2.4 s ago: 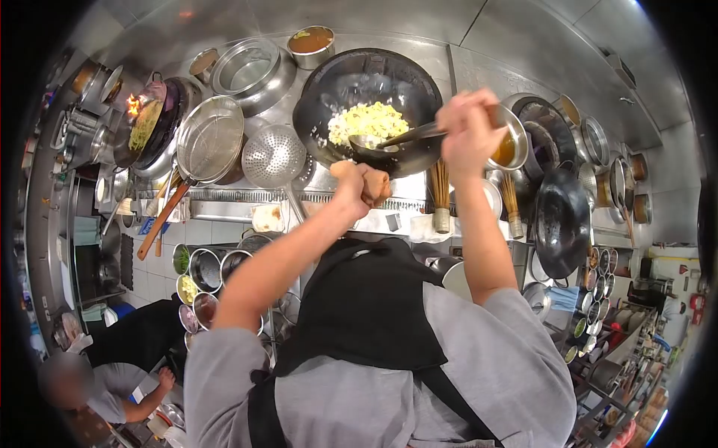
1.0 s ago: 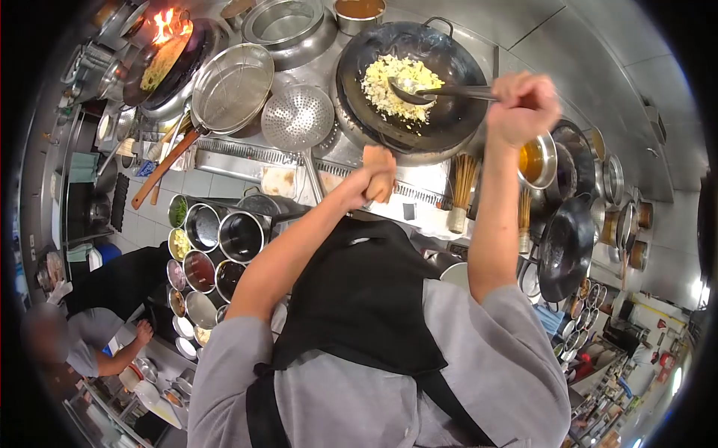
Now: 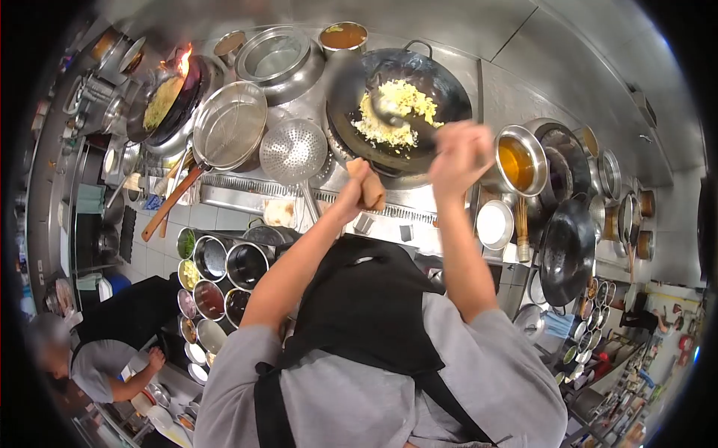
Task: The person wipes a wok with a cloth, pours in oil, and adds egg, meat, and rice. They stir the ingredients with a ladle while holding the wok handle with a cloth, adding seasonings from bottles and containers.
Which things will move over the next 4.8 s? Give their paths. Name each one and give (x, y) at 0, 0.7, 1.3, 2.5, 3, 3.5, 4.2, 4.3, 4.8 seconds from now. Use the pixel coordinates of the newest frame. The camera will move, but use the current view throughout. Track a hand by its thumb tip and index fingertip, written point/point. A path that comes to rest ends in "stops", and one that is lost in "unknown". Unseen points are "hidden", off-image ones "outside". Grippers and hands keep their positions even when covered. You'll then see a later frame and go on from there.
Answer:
black wok with loop handles: (399, 111) (397, 124) (395, 121) (392, 110) (392, 110) (400, 111) (398, 126) (391, 137) (391, 129)
metal ladle with wooden handle: (413, 123) (429, 145) (437, 61) (422, 89) (405, 113) (383, 140) (418, 134) (420, 122) (436, 130)
folded orange cloth: (368, 185) (383, 200) (363, 204) (335, 217) (367, 191) (367, 168) (363, 211) (362, 229) (366, 210)
left hand: (366, 164)/(374, 170) (385, 191)/(389, 196) (371, 202)/(376, 206) (336, 213)/(349, 209) (366, 170)/(373, 178) (386, 156)/(389, 160) (373, 206)/(374, 214) (374, 217)/(375, 220) (374, 207)/(378, 211)
right hand: (460, 130)/(460, 143) (472, 119)/(473, 131) (482, 10)/(492, 29) (486, 76)/(468, 89) (419, 119)/(418, 126) (398, 159)/(394, 160) (443, 150)/(441, 152) (474, 105)/(460, 123) (535, 157)/(493, 147)

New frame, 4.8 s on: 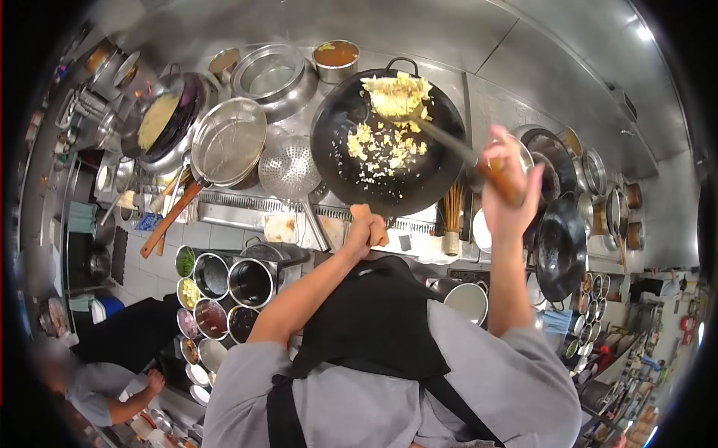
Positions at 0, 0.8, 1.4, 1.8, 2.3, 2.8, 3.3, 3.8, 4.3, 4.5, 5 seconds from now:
metal ladle with wooden handle: (443, 138) (412, 175) (421, 201) (421, 201) (421, 201) (421, 201) (439, 175) (453, 169) (401, 243) stops
folded orange cloth: (368, 222) (355, 251) (310, 426) (302, 439) outside outside (265, 327) (366, 87) (292, 355) (305, 417) outside
small steel vegetable bowl: hidden hidden outside outside outside outside (253, 277) (377, 109) (274, 334) (273, 410) outside
left hand: (376, 218)/(380, 222) (358, 238)/(370, 232) (312, 444)/(296, 429) (296, 439)/(292, 437) outside outside (255, 315)/(229, 309) (361, 108)/(360, 90) (286, 344)/(276, 345) (294, 413)/(293, 412) outside
right hand: (531, 157)/(494, 150) (419, 212)/(423, 191) (314, 418)/(295, 411) (300, 411)/(292, 409) (321, 346)/(321, 347) (367, 286)/(364, 281) (436, 217)/(436, 211) (461, 219)/(459, 211) (322, 277)/(316, 272) (298, 386)/(289, 385) (266, 426)/(246, 414)

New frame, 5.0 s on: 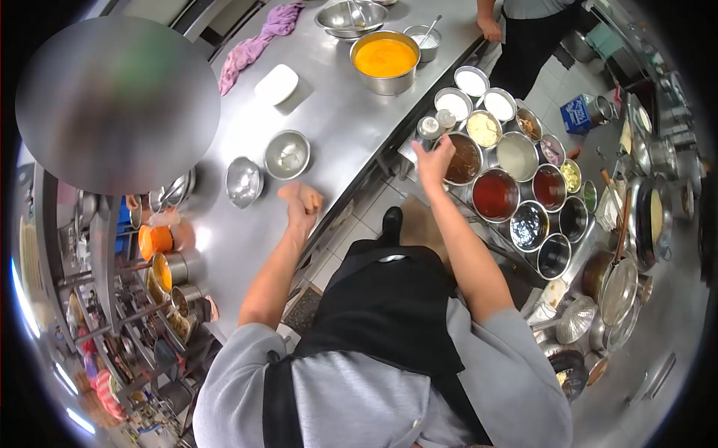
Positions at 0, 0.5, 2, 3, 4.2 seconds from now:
folded orange cloth: (304, 197) (405, 219) (422, 253) (396, 160) (540, 390)
seasoning shaker bottle: (429, 131) (453, 145) (538, 268) (425, 131) hidden
left hand: (295, 182)/(305, 185) (415, 226)/(411, 213) (431, 247)/(432, 245) (407, 155)/(396, 139) (538, 400)/(540, 388)
right hand: (415, 143)/(446, 134) (433, 147)/(457, 140) (534, 270)/(551, 260) (420, 151)/(440, 134) (438, 342)/(447, 345)

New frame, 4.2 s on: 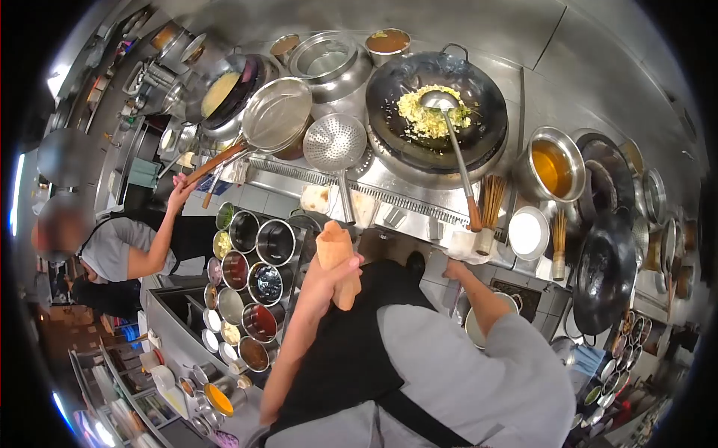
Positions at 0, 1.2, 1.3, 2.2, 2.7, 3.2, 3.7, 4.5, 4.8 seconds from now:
black wok with loop handles: (436, 110) (436, 110) (436, 110) (436, 110) (436, 110) (436, 110) (431, 105) (417, 111) (413, 114)
metal ladle with wooden handle: (460, 160) (460, 160) (460, 160) (443, 130) (435, 101) (491, 125) (447, 112) (443, 93) (453, 88)
folded orange cloth: (339, 262) (426, 169) (426, 169) (370, 211) (421, 159) (371, 194) (414, 166) (396, 178) (393, 192)
left hand: (353, 254)/(350, 244) (421, 183)/(419, 162) (422, 183)/(419, 159) (379, 215)/(367, 187) (411, 172)/(413, 155) (380, 188)/(375, 179) (419, 152)/(419, 158) (404, 173)/(404, 175) (398, 189)/(401, 191)
right hand: (442, 271)/(444, 257) (449, 276)/(453, 263) (451, 278)/(454, 263) (444, 155)/(449, 141) (453, 72)/(450, 77) (534, 112)/(537, 117) (450, 84)/(452, 94) (441, 25)/(445, 35) (486, 16)/(494, 43)

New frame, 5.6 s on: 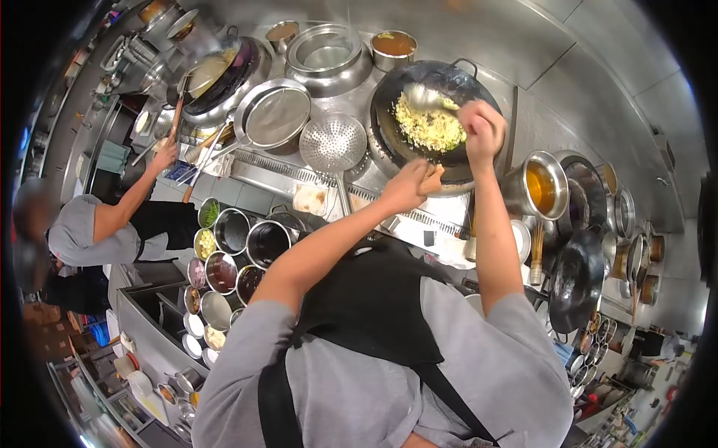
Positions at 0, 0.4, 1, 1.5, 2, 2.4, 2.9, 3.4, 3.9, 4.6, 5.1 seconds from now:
black wok with loop handles: (438, 120) (438, 120) (441, 122) (482, 142) (461, 131) (436, 120) (445, 120) (445, 120) (439, 119) (439, 133) (435, 124)
metal ladle with wooden handle: (448, 109) (447, 121) (449, 124) (488, 162) (495, 146) (502, 130) (479, 120) (451, 120) (440, 149) (456, 144) (470, 88)
folded orange cloth: (431, 179) (425, 179) (414, 172) (413, 199) (396, 195) (410, 177) (377, 205) (363, 210) (403, 177) (401, 198) (397, 197)
left hand: (426, 188)/(429, 163) (422, 192)/(420, 176) (420, 159)/(422, 166) (423, 181)/(407, 199) (404, 186)/(401, 192) (415, 171)/(416, 173) (384, 198)/(392, 201) (369, 209)/(376, 213) (408, 159)/(413, 167) (411, 198)/(410, 202) (405, 199)/(409, 201)
right hand: (476, 117)/(473, 125) (452, 126)/(453, 125) (465, 119)/(464, 128) (505, 142)/(508, 144) (493, 78)/(496, 81) (655, 150)/(617, 153) (534, 129)/(525, 135) (458, 134)/(460, 134) (467, 154)/(462, 168) (488, 141)/(490, 151) (518, 53)/(519, 64)

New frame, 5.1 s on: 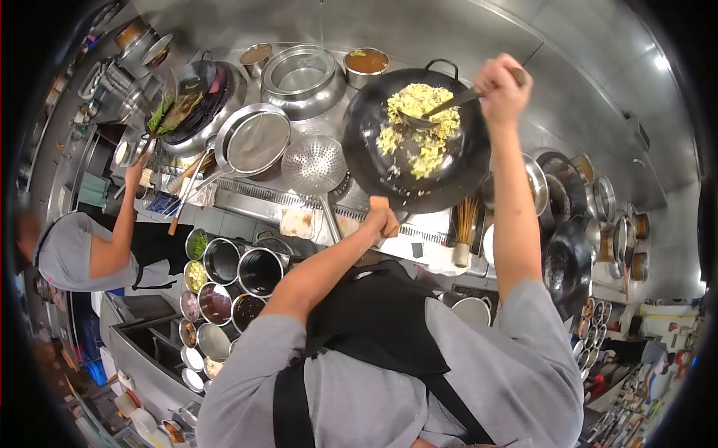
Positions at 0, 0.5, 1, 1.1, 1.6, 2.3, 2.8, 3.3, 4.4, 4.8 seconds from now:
black wok with loop handles: (417, 140) (409, 135) (416, 131) (416, 131) (421, 131) (419, 152) (415, 145) (412, 134) (402, 145) (413, 150)
metal ladle with wooden handle: (451, 103) (477, 117) (421, 134) (445, 138) (424, 144) (457, 138) (471, 112) hidden (446, 159) (465, 160)
folded orange cloth: (383, 213) (394, 186) (346, 225) (339, 229) (392, 187) (377, 235) (383, 225) (401, 188) (419, 192) (419, 194)
left hand: (390, 215)/(394, 216) (400, 181)/(402, 189) (354, 227)/(357, 225) (347, 229)/(350, 230) (399, 175)/(405, 183) (387, 232)/(381, 239) (389, 219)/(393, 226) (409, 185)/(412, 191) (414, 210)/(416, 192) (413, 207)/(413, 192)
right hand: (494, 66)/(496, 76) (635, 164)/(592, 156) (433, 146)/(435, 145) (465, 137)/(465, 139) (435, 140)/(436, 149) (487, 147)/(490, 158) (527, 90)/(531, 106) (538, 146)/(522, 155) (484, 137)/(483, 145) (511, 137)/(510, 143)

